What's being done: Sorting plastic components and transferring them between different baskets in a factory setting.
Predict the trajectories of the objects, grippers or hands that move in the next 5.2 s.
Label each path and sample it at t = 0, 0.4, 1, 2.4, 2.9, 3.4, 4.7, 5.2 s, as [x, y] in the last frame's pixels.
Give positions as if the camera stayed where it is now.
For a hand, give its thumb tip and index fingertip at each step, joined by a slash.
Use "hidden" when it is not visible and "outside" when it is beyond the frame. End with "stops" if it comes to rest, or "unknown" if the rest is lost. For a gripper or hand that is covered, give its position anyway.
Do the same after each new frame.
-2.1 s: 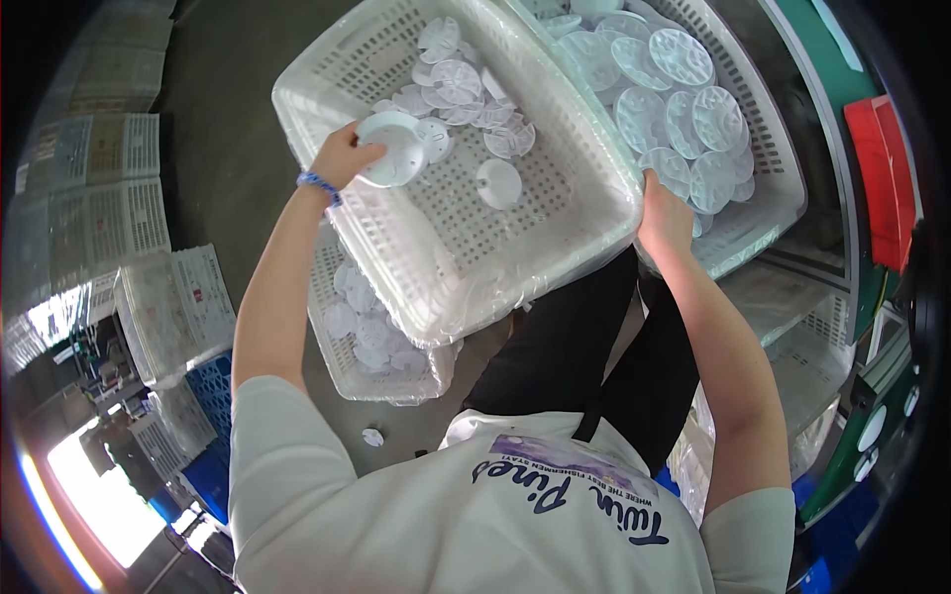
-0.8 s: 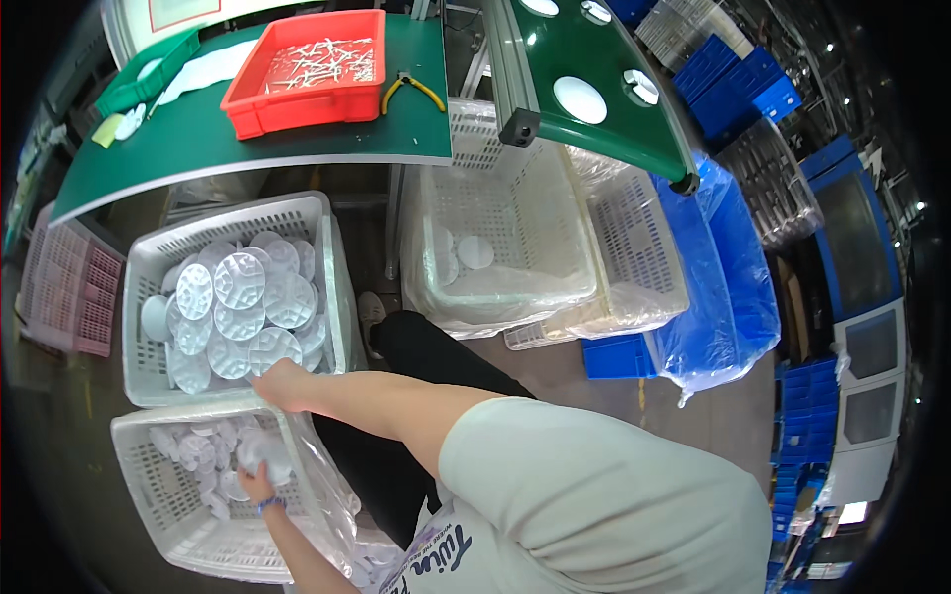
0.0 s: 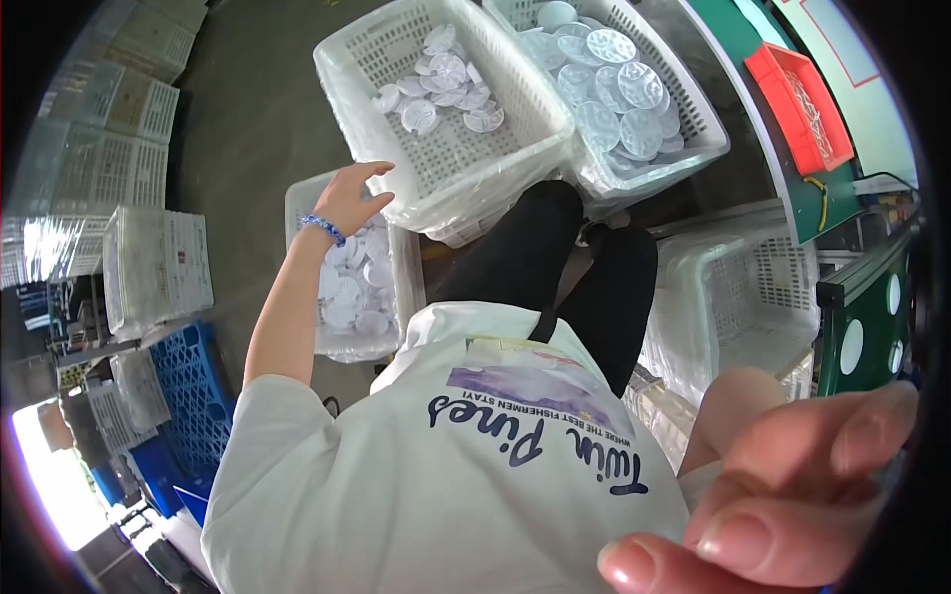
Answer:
handful of white plastic discs: hidden hidden hidden hidden [459, 94] [439, 104] [332, 228] hidden
left hand: [385, 201]/[385, 171] [366, 254]/[365, 230] [451, 210]/[445, 200] [449, 108]/[428, 103] [472, 97]/[455, 102] [434, 101]/[423, 116] [314, 236]/[330, 232] [369, 324]/[379, 324]
right hand: [604, 414]/[584, 444] [537, 541]/[536, 516] [592, 191]/[558, 185] [553, 110]/[559, 88] [558, 106]/[562, 86] [552, 105]/[557, 88] [593, 159]/[598, 148] [595, 187]/[602, 167]

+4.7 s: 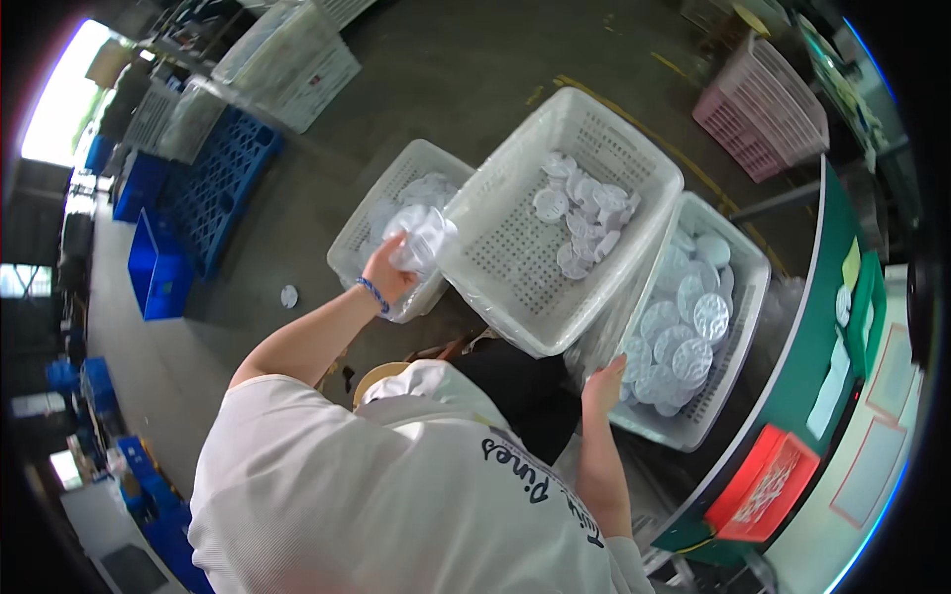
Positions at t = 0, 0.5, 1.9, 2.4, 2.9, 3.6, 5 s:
white notched plastic disc: [288, 297] [288, 297] [288, 297] [292, 300] [288, 297] [182, 253] [463, 324]
left hand: [403, 233]/[416, 238] [379, 316]/[385, 319] [287, 317]/[285, 315] [304, 309]/[300, 309] [298, 304]/[295, 306] [180, 281]/[189, 272] [439, 313]/[450, 323]
right hand: [610, 365]/[623, 360] [595, 376]/[614, 369] [437, 405]/[439, 413] [436, 400]/[431, 406] [440, 404]/[436, 410] [400, 360]/[400, 367] [481, 349]/[484, 334]

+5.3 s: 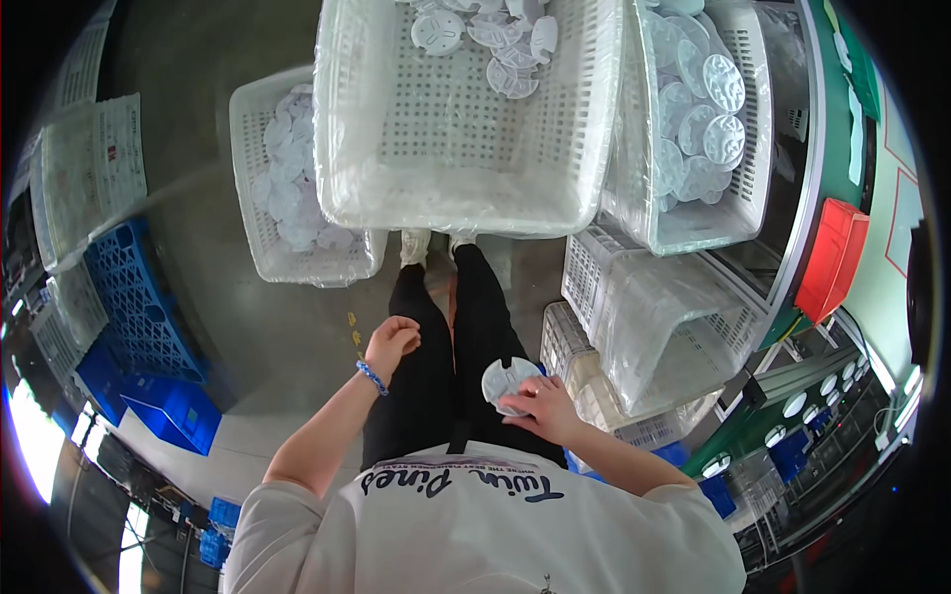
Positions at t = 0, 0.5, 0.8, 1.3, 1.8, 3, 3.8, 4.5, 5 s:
white notched plastic disc: [511, 386] [510, 337] [513, 355] hidden hidden hidden hidden hidden hidden
handful of white plastic discs: hidden hidden hidden hidden hidden hidden outside [245, 161] hidden
left hand: [415, 330]/[418, 328] [426, 362]/[425, 336] [491, 353]/[485, 339] [341, 278]/[340, 277] [456, 398]/[431, 395] [517, 143]/[514, 145] outside [221, 158]/[221, 152] [449, 53]/[438, 39]
right hand: [511, 421]/[505, 403] [514, 359]/[517, 340] [539, 338]/[534, 326] [669, 247]/[678, 229] [633, 233]/[645, 217] [628, 187]/[653, 163] [623, 136]/[639, 123] [638, 124]/[650, 119] [634, 131]/[649, 131]

